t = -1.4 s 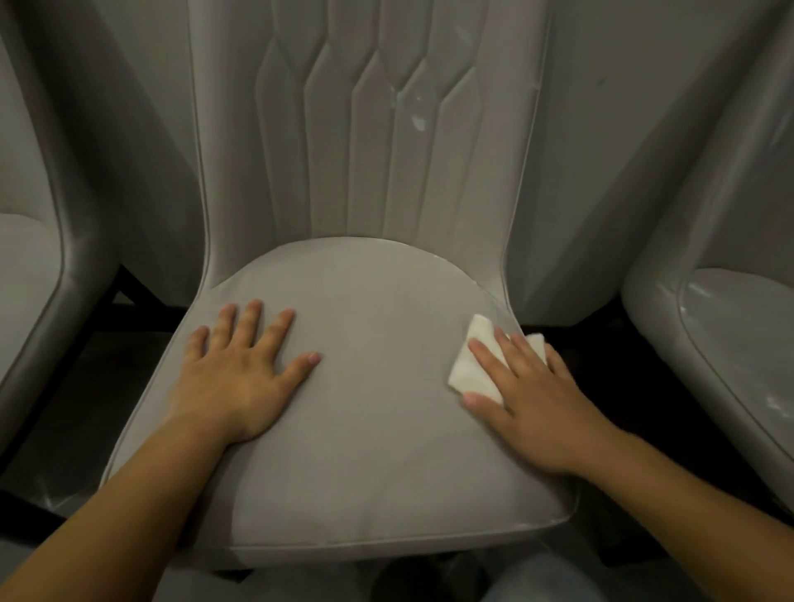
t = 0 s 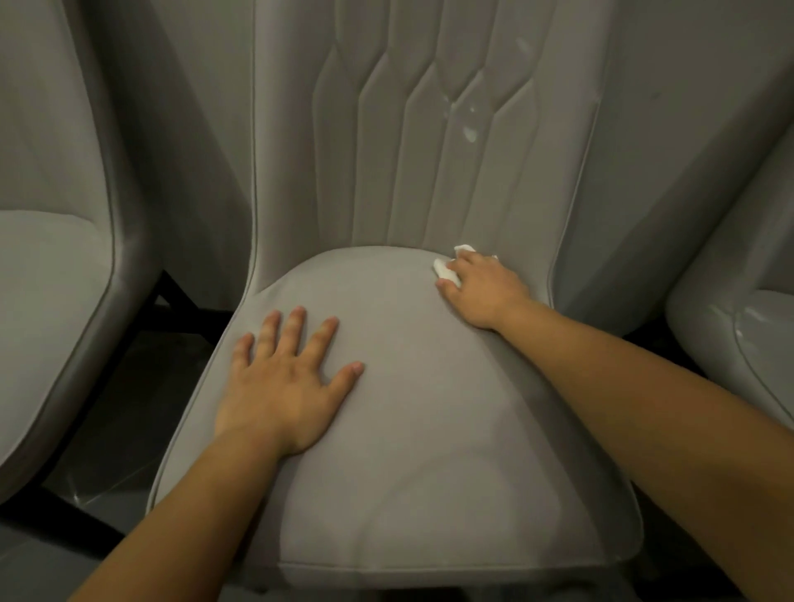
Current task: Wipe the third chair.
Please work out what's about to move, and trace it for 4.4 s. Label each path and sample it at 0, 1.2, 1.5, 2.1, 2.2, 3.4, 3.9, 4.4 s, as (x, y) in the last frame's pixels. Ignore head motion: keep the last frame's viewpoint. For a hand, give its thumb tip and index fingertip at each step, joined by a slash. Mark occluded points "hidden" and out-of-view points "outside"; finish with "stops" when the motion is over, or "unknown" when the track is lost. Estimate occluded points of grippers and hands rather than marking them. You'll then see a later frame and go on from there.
white cleaning cloth: (464, 267) (470, 270) (428, 260) (510, 414) (469, 434) (285, 356) (269, 360) (254, 363)
left hand: (357, 359)/(331, 309) (357, 361)/(329, 310) (356, 360)/(330, 311) (359, 361)/(329, 313) (354, 360)/(328, 317) (302, 142)/(253, 146) (295, 144)/(257, 154) (294, 143)/(254, 150)
right hand: (444, 276)/(442, 266) (434, 263)/(465, 265) (389, 272)/(410, 254) (477, 476)/(460, 393) (437, 514)/(419, 417) (236, 406)/(233, 343) unknown

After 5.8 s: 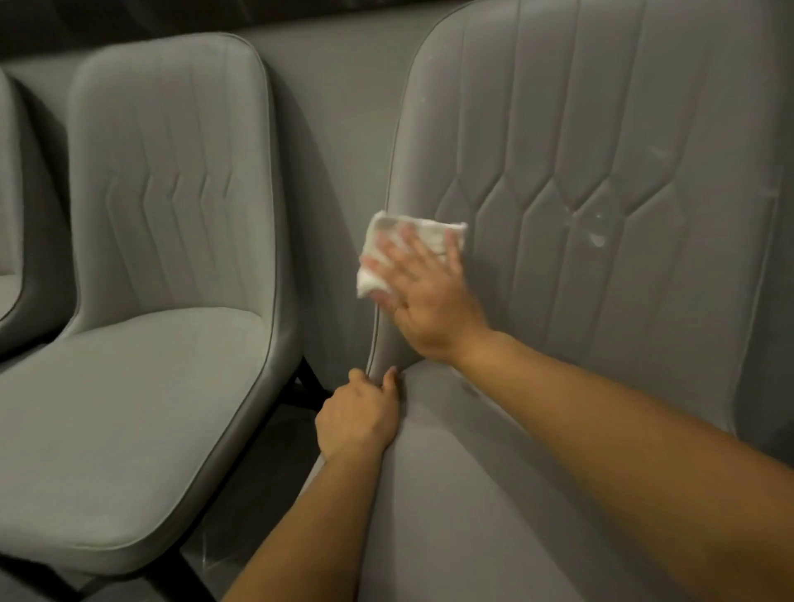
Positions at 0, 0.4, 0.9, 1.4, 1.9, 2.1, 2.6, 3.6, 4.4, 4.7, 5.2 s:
white cleaning cloth: (408, 254) (391, 260) (410, 171) (490, 28) (450, 200) (476, 163) (501, 231) (456, 225) (565, 241) (615, 83) (663, 155)
left hand: (392, 366)/(368, 392) (385, 364)/(371, 387) (383, 361)/(359, 328) (412, 375)/(388, 331) (413, 374)/(361, 319) stops
right hand: (375, 285)/(367, 252) (385, 298)/(372, 266) (376, 220)/(374, 173) (458, 67)/(461, 14) (426, 255)/(417, 200) (473, 200)/(452, 154) (486, 286)/(473, 229) (429, 266)/(437, 207) (546, 280)/(541, 232) (562, 152)/(584, 75) (630, 211)/(625, 153)

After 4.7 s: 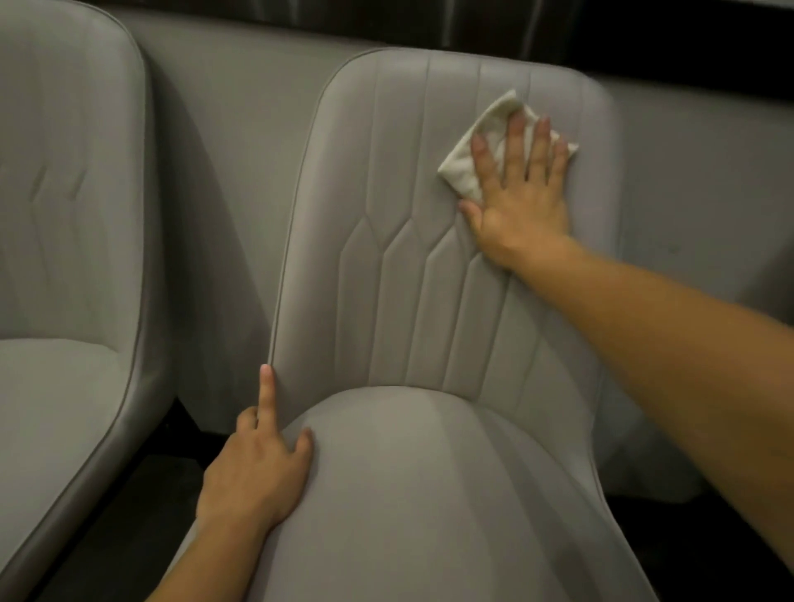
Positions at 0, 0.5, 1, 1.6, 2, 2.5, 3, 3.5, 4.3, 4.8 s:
white cleaning cloth: (506, 151) (541, 218) (566, 403) (557, 261) (545, 288) (517, 134) (550, 287) (510, 465) (527, 519) (682, 440)
left hand: (310, 418)/(259, 363) (311, 419)/(259, 363) (343, 453)/(344, 399) (351, 467)/(359, 417) (357, 480)/(367, 418) (362, 476)/(369, 419) (363, 473)/(366, 419) (364, 475)/(362, 420) (368, 474)/(348, 425) outside/(418, 482)
right hand: (462, 204)/(481, 138) (516, 263)/(512, 212) (566, 452)/(545, 398) (535, 313)/(537, 258) (546, 319)/(526, 278) (494, 189)/(493, 123) (530, 337)/(538, 289) (492, 499)/(492, 467) (483, 531)/(473, 492) (720, 430)/(683, 467)

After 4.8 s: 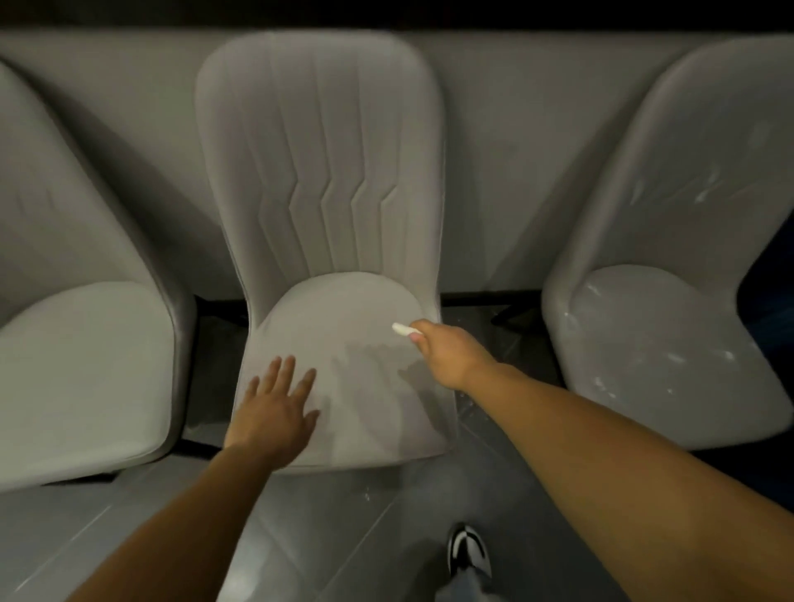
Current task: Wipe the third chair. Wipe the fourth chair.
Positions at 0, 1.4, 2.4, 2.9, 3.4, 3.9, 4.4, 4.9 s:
white cleaning cloth: (408, 331) outside outside (688, 277) (615, 288) (608, 288) (645, 317) (656, 387)
left hand: (320, 401)/(310, 360) outside/(774, 183) (784, 369)/(723, 323) (626, 342)/(582, 314) (575, 312)/(542, 315) (570, 306)/(544, 314) stops
right hand: (413, 331)/(414, 337) outside outside (693, 289)/(680, 274) (591, 295)/(597, 270) (587, 303)/(583, 280) (627, 331)/(614, 308) (652, 421)/(622, 388)

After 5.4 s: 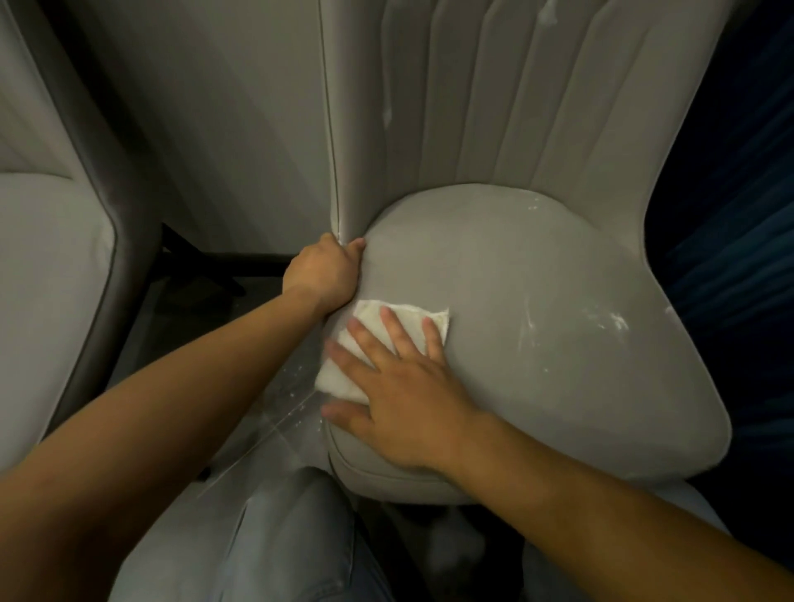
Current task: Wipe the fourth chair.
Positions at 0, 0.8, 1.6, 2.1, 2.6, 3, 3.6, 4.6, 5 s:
white cleaning cloth: (380, 349) (487, 337) (621, 371) (545, 218) (493, 197) (538, 203) (474, 189) (626, 253) (626, 343)
left hand: (360, 235)/(334, 253) (360, 234)/(329, 252) (379, 249)/(333, 266) (402, 255)/(333, 254) (381, 253)/(335, 257) (362, 250)/(336, 258) (350, 254)/(339, 260) (447, 348)/(416, 291) (443, 347)/(405, 290)
right hand: (324, 403)/(327, 339) (445, 382)/(442, 327) (571, 412)/(568, 350) (493, 222)/(508, 201) (465, 201)/(464, 181) (498, 201)/(525, 191) (449, 206)/(452, 184) (610, 254)/(647, 231) (585, 374)/(589, 322)

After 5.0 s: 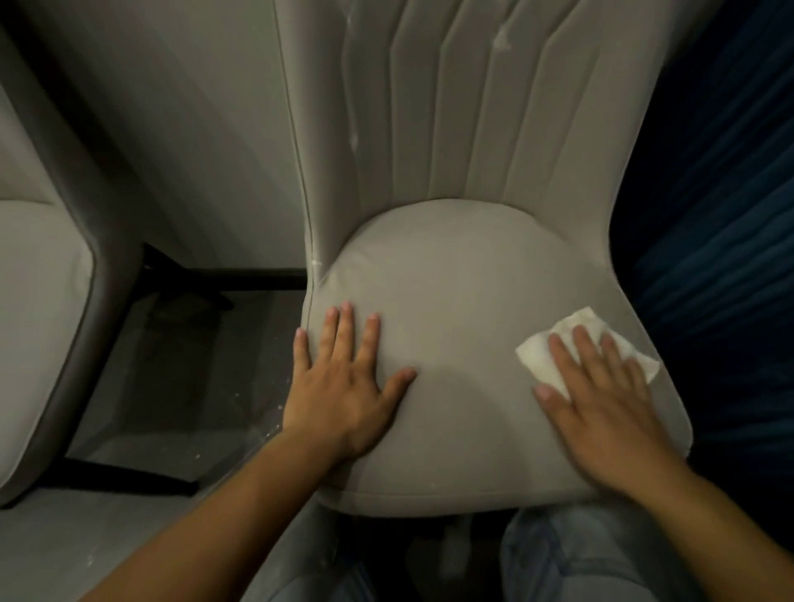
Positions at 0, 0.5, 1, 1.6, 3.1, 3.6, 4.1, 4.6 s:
white cleaning cloth: (586, 355) (381, 287) (345, 333) (291, 137) outside outside outside (389, 157)
left hand: (408, 364)/(374, 308) (378, 423)/(338, 366) (357, 402)/(282, 369) (332, 390)/(293, 377) (294, 203)/(217, 202) (348, 150)/(292, 144) (320, 158)/(293, 147) (314, 156)/(293, 144)
right hand: (545, 387)/(554, 335) (354, 317)/(350, 278) (333, 368)/(310, 335) (296, 183)/(280, 136) outside outside outside (373, 197)/(372, 143)

